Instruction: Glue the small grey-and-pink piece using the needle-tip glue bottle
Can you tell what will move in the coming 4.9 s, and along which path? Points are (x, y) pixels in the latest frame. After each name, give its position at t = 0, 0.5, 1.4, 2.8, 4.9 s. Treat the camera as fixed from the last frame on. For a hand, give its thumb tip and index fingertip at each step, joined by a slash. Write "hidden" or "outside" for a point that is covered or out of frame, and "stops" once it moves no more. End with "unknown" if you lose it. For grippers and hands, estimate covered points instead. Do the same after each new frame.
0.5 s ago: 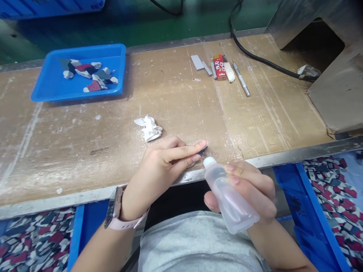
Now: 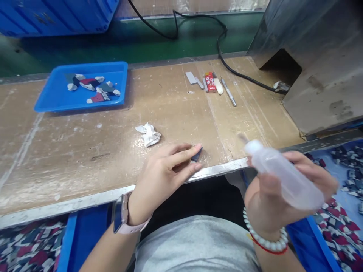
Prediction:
needle-tip glue bottle: (284, 178) (251, 136) (237, 125) stops
small grey-and-pink piece: (197, 155) (197, 152) (205, 176) (203, 243) hidden
small grey-and-white piece: hidden hidden (237, 171) (205, 270) hidden
left hand: (198, 164)/(201, 148) (195, 160)/(200, 147) (200, 184)/(202, 171) outside/(208, 230) unknown
right hand: (252, 171)/(295, 172) (263, 130)/(254, 130) (230, 172)/(236, 151) (214, 218)/(196, 238) unknown

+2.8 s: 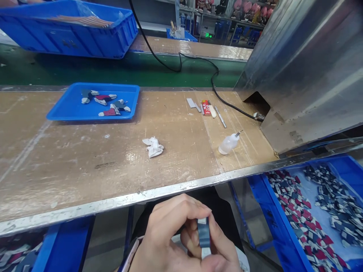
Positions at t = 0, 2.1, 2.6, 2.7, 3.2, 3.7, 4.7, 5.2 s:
small grey-and-pink piece: (204, 233) hidden (198, 160) (198, 167) (198, 182) (196, 169) (196, 169) (196, 166)
small grey-and-white piece: (206, 252) hidden hidden hidden (198, 198) (198, 182) stops

